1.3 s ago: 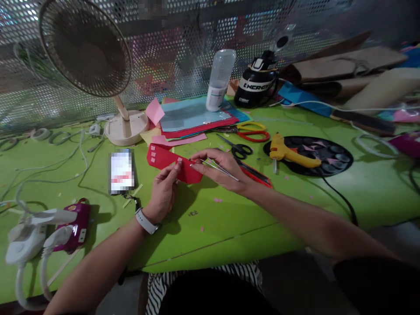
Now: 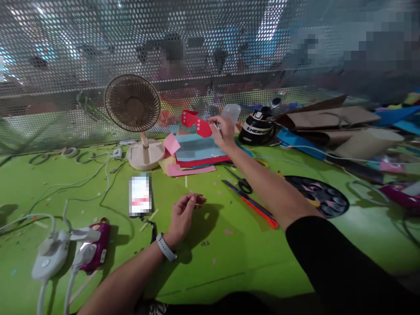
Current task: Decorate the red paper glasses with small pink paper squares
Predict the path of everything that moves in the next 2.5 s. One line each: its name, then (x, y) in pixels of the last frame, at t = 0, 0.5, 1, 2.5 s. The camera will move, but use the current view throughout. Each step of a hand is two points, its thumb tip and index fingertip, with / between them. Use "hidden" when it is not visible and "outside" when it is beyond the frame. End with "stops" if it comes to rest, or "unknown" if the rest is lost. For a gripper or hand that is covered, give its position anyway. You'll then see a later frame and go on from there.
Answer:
red paper glasses: (196, 123) (186, 138) stops
metal tweezers: (219, 130) (196, 138) (241, 208) (241, 208)
left hand: (196, 196)/(202, 198) (197, 196)/(202, 198) (199, 196)/(204, 197) (186, 181)/(190, 184)
right hand: (210, 125)/(207, 122) (191, 137)/(188, 134) (239, 201)/(224, 203) (189, 169)/(190, 169)

